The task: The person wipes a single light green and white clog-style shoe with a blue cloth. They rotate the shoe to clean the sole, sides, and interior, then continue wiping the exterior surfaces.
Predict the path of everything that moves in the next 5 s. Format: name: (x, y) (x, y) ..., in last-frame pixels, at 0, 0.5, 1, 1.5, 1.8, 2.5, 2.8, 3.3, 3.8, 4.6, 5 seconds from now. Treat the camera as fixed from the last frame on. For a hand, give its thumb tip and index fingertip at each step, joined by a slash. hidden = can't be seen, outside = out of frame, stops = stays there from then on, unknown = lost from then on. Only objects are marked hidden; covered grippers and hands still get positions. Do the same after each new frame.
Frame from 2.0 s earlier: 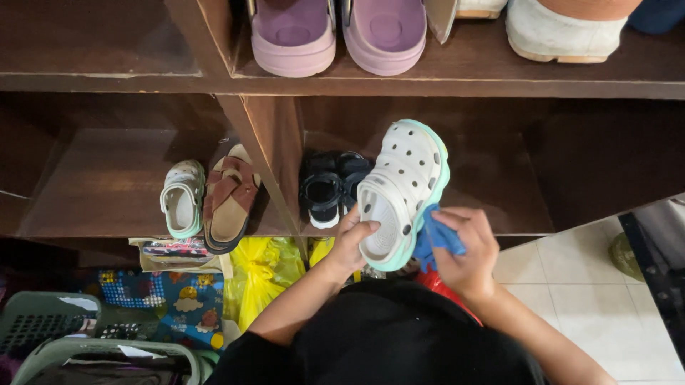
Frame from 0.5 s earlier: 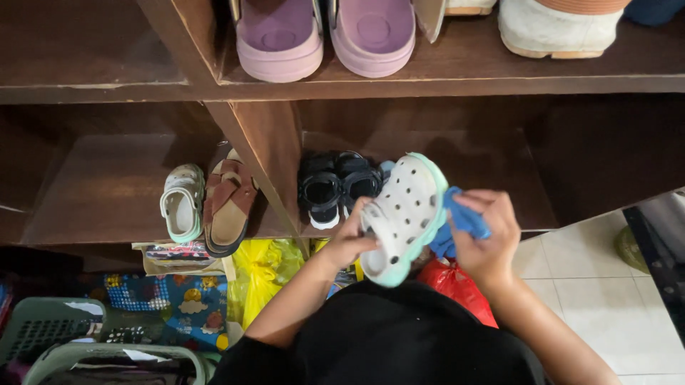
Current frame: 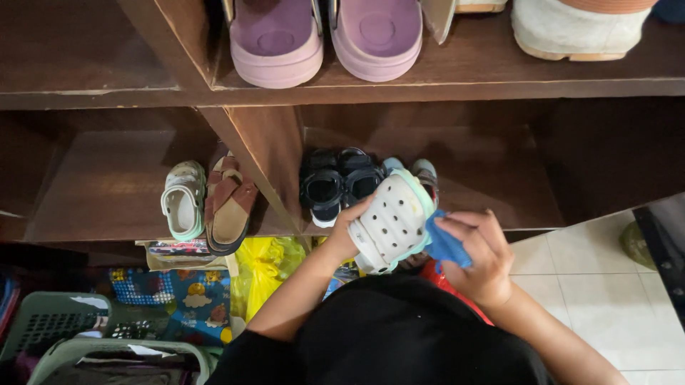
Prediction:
blue cloth: (444, 242) (436, 243) (464, 227) (438, 241) (443, 240) (432, 235) (426, 239) (422, 236) (416, 236) (427, 235) (431, 240)
left hand: (375, 207)/(381, 194) (361, 195)/(372, 188) (375, 228)/(358, 175) (387, 245)/(384, 194) (396, 255)/(376, 206) (397, 244)/(379, 213) (397, 244)/(381, 214) (394, 238)/(377, 209) (394, 234)/(377, 203) (395, 235)/(395, 202) (396, 240)/(400, 207)
right hand: (443, 232)/(437, 221) (436, 235)/(430, 224) (468, 210)/(476, 200) (430, 239)/(426, 229) (439, 230)/(438, 220) (438, 232)/(426, 215) (431, 236)/(417, 218) (428, 235)/(413, 219) (421, 237)/(404, 224) (427, 244)/(404, 226) (437, 244)/(411, 230)

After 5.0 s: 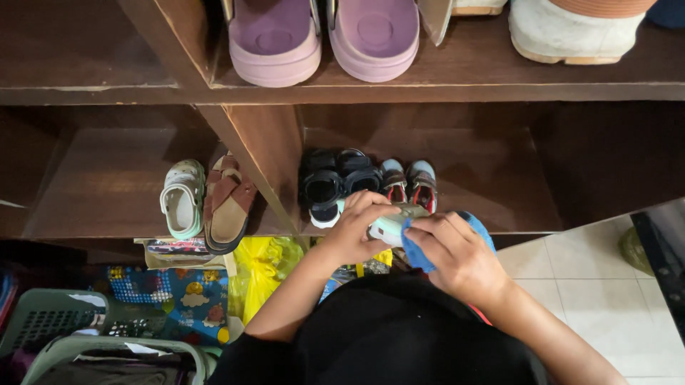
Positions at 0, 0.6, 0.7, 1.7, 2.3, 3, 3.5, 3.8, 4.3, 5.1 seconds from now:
white and light green clog: (390, 225) (394, 232) (389, 218) (390, 221) (390, 219) (383, 223) (382, 232) (394, 240) (404, 240) (439, 244)
blue cloth: (430, 243) (436, 248) (442, 246) (421, 248) (418, 247) (432, 237) (435, 238) (435, 252) (461, 247) (490, 229)
left hand: (395, 243)/(399, 209) (393, 247)/(406, 222) (394, 248)/(405, 227) (397, 239)/(381, 205) (397, 237)/(381, 205) (388, 242)/(370, 205) (382, 255)/(363, 203) (390, 256)/(377, 206) (389, 232)/(382, 193) (433, 226)/(418, 172)
right hand: (435, 247)/(409, 232) (435, 259)/(410, 241) (428, 259)/(402, 245) (424, 255)/(406, 237) (421, 253)/(404, 240) (437, 227)/(423, 215) (438, 228)/(427, 217) (434, 245)/(422, 235) (459, 241)/(450, 228) (491, 216)/(475, 213)

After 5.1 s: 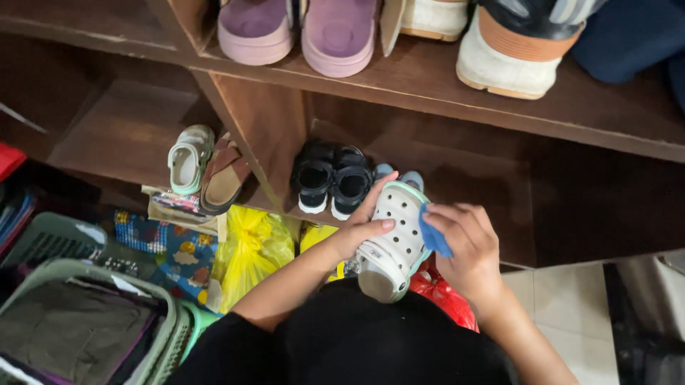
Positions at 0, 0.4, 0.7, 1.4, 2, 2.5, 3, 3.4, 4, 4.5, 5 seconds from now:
white and light green clog: (394, 241) (405, 246) (413, 249) (414, 242) (407, 233) (409, 240) (424, 244) (427, 245) (434, 245) (446, 247) (442, 240)
blue cloth: (433, 232) (444, 231) (467, 252) (480, 260) (468, 237) (469, 243) (492, 244) (497, 243) (495, 248) (495, 262) (491, 261)
left hand: (391, 222)/(392, 172) (400, 220)/(414, 185) (400, 222)/(421, 224) (399, 216)/(420, 229) (396, 201)/(418, 221) (399, 204)/(424, 222) (406, 213)/(432, 232) (417, 218)/(439, 230) (426, 233)/(444, 219) (435, 246)/(455, 206) (430, 255)/(442, 204)
right hand: (439, 221)/(423, 215) (452, 218)/(433, 215) (473, 243)/(456, 240) (476, 240)/(462, 243) (468, 224)/(453, 224) (473, 232)/(456, 228) (494, 229)/(478, 229) (500, 228)/(482, 228) (503, 236)/(482, 232) (511, 253)/(487, 244) (503, 253)/(484, 244)

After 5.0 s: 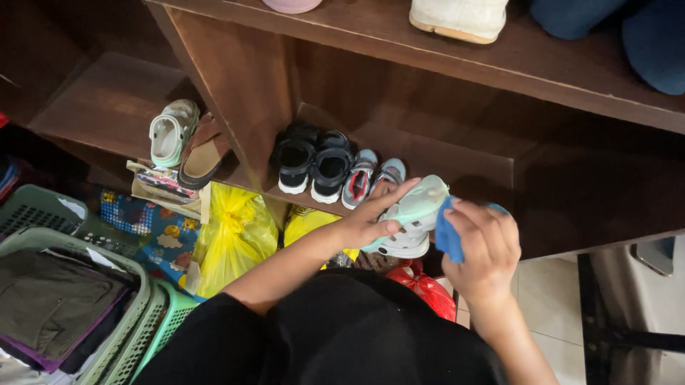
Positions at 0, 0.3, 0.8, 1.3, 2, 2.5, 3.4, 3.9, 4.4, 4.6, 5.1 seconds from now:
white and light green clog: (411, 216) (405, 210) (407, 205) (406, 201) (402, 199) (400, 198) (404, 213) (401, 212) (401, 210) stops
blue cloth: (451, 230) (444, 233) (440, 232) (439, 226) (431, 234) (429, 236) (441, 236) (436, 235) stops
left hand: (397, 229)/(414, 181) (388, 226)/(404, 180) (393, 223)/(404, 177) (393, 234)/(399, 176) (388, 230)/(394, 171) (384, 230)/(391, 172) (382, 233)/(399, 180) (379, 228)/(399, 179) stops
right hand: (463, 222)/(445, 212) (442, 230)/(422, 219) (433, 223)/(420, 217) (444, 216)/(435, 206) (421, 241)/(415, 223) (421, 240)/(410, 229) (446, 236)/(435, 220) (429, 241)/(421, 222) (432, 240)/(427, 218) (409, 255)/(407, 229) (414, 245)/(403, 230)

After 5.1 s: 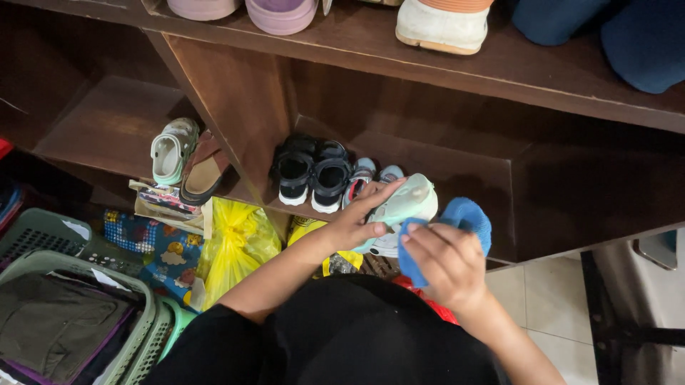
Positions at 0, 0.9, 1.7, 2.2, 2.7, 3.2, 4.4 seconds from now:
white and light green clog: (401, 212) (402, 217) (402, 218) (412, 224) (411, 226) (408, 235) (428, 239)
blue cloth: (439, 237) (442, 238) (443, 242) (451, 253) (461, 253) (461, 246) (491, 255)
left hand: (382, 233)/(400, 183) (384, 240)/(401, 186) (385, 236)/(402, 188) (398, 241)/(417, 192) (396, 250)/(416, 197) (386, 245)/(415, 200) (405, 230)/(448, 204)
right hand: (415, 252)/(404, 238) (432, 254)/(430, 228) (416, 246)/(419, 237) (428, 258)/(435, 245) (451, 289)/(448, 247) (455, 233)/(456, 225) (483, 237)/(491, 234)

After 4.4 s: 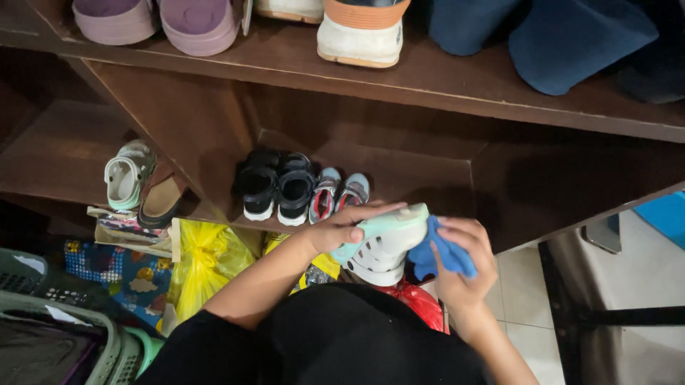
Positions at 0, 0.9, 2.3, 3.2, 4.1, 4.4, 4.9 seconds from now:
white and light green clog: (383, 242) (379, 247) (367, 234) (333, 240) (314, 235) (291, 226) (267, 233)
blue cloth: (440, 252) (436, 249) (415, 246) (373, 240) (328, 221) (311, 224) (280, 224)
left hand: (359, 234)/(401, 206) (355, 233)/(400, 218) (347, 207)/(377, 210) (310, 226)/(346, 212) (284, 225)/(326, 219) (260, 219)/(309, 205) (234, 221)/(297, 210)
right hand: (432, 235)/(439, 232) (429, 236)/(436, 232) (400, 236)/(411, 231) (366, 229)/(368, 225) (324, 215)/(321, 207) (291, 240)/(292, 221) (269, 235)/(265, 223)

